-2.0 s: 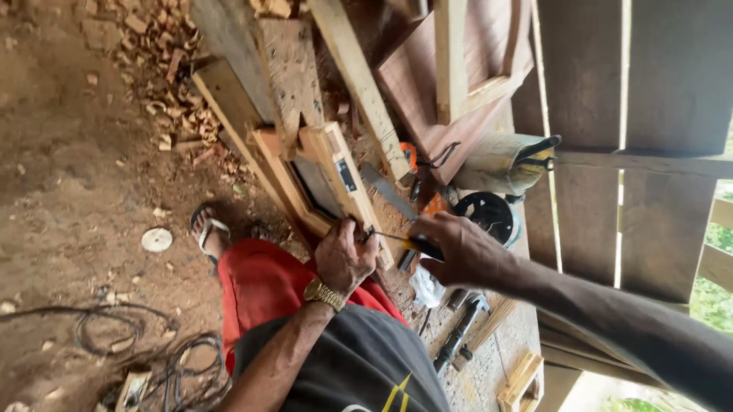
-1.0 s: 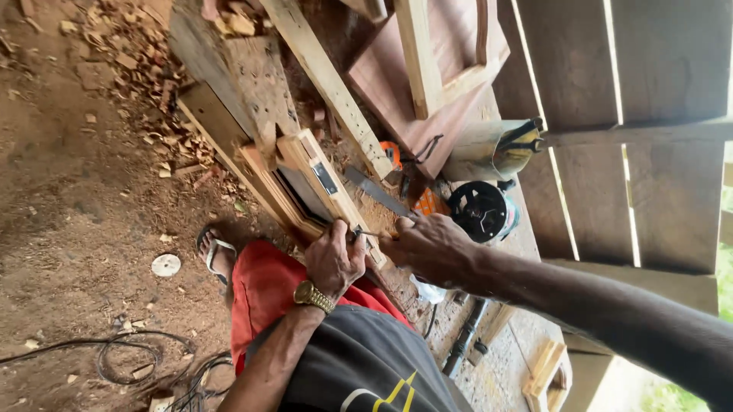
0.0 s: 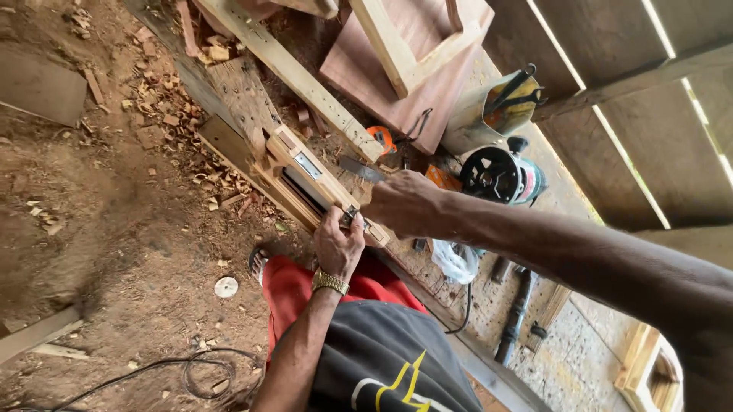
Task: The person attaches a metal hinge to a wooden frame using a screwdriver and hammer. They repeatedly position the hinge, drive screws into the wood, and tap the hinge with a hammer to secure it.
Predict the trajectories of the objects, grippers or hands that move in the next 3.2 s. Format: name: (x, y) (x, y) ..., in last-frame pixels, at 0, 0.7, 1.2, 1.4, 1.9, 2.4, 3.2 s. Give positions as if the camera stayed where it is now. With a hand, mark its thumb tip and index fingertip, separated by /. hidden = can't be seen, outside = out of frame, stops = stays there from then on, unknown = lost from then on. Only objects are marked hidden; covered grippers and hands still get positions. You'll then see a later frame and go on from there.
screwdriver with black and yellow handle: hidden hidden (447, 249) (440, 239) (430, 239) stops
wooden frame with two hinges: (318, 189) (331, 193) (336, 194) (345, 193) (342, 193) (337, 195) (324, 190)
left hand: (359, 212)/(346, 211) (366, 217)/(350, 219) (355, 209)/(340, 216) (363, 217)/(350, 221) (352, 225)/(350, 232) (342, 202)/(327, 208) (285, 163)/(278, 156)
right hand: (389, 221)/(379, 211) (424, 221)/(422, 211) (456, 258)/(456, 248) (448, 252)/(451, 235) (439, 252)/(446, 231) (459, 260)/(467, 244) (418, 266)/(421, 247)

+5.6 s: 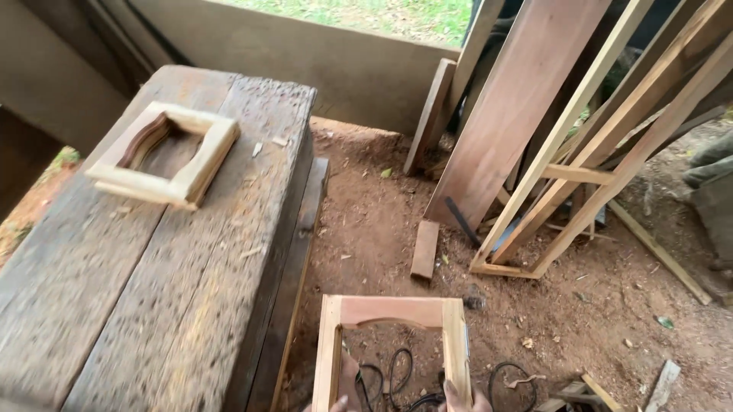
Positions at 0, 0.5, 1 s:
wooden frame with two hinges: (393, 360) (298, 226) (152, 147)
right hand: (444, 378)/(447, 377) (393, 242)/(394, 242) (328, 172)/(333, 171)

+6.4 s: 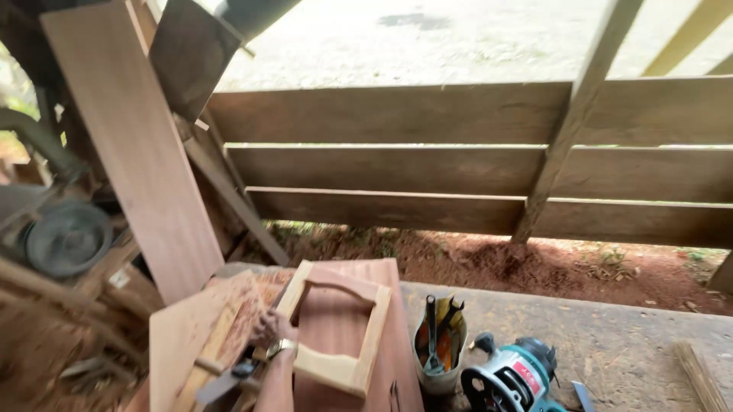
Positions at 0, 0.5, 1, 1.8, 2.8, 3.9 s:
pale wooden frame with hinge recesses: (332, 324) (337, 331) outside outside outside outside
left hand: (291, 326)/(268, 307) (291, 343)/(279, 325) outside outside outside outside

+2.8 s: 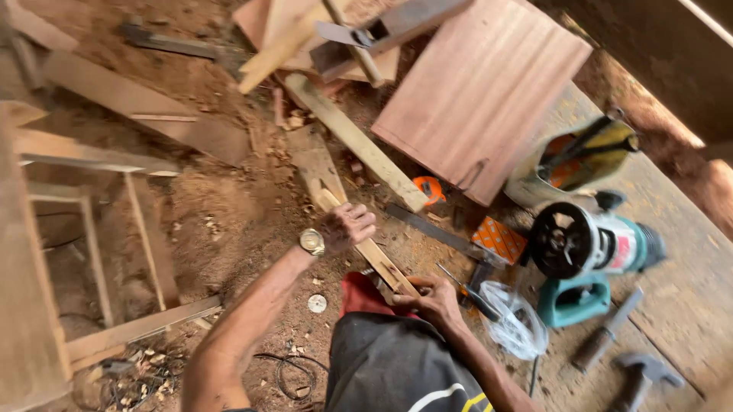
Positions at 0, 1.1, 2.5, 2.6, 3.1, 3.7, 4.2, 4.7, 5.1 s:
pale wooden frame with hinge recesses: (369, 246) (364, 241) (364, 241) (364, 241) (364, 241) (364, 241) (364, 241) (353, 226) (351, 225)
small metal hinge: hidden hidden (411, 324) (411, 324) (421, 314) (409, 300) (362, 264) (342, 224) (338, 221)
left hand: (366, 231)/(362, 228) (460, 232)/(459, 208) (413, 336)/(406, 324) (413, 338)/(406, 323) (421, 326)/(414, 314) (411, 312)/(403, 289) (370, 281)/(356, 252) (352, 236)/(331, 218) (346, 236)/(336, 214)
right hand: (396, 300)/(401, 284) (519, 360)/(526, 351) (424, 341)/(421, 329) (423, 342)/(416, 321) (435, 324)/(424, 318) (420, 313)/(414, 306) (373, 267)/(370, 267) (367, 248)/(360, 218) (347, 243)/(345, 218)

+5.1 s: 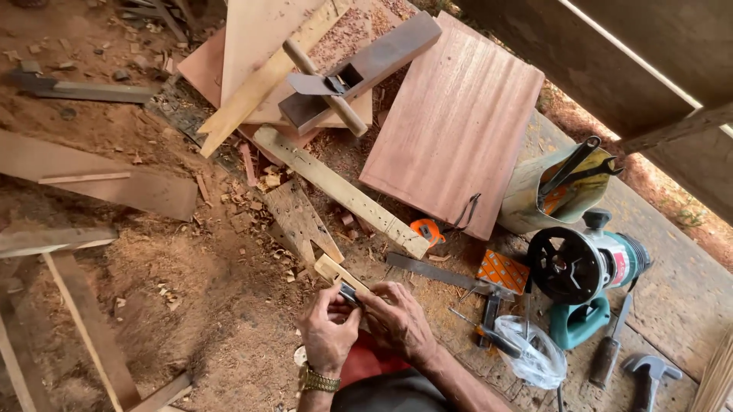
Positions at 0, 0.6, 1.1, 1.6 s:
pale wooden frame with hinge recesses: (361, 292) (379, 303) stops
left hand: (357, 304)/(342, 283) (343, 290)/(333, 285) (352, 285)/(351, 296) (349, 285)/(345, 296)
right hand: (366, 319)/(360, 292) (361, 309)/(360, 292) (362, 305)/(359, 286) (362, 302)/(359, 287)

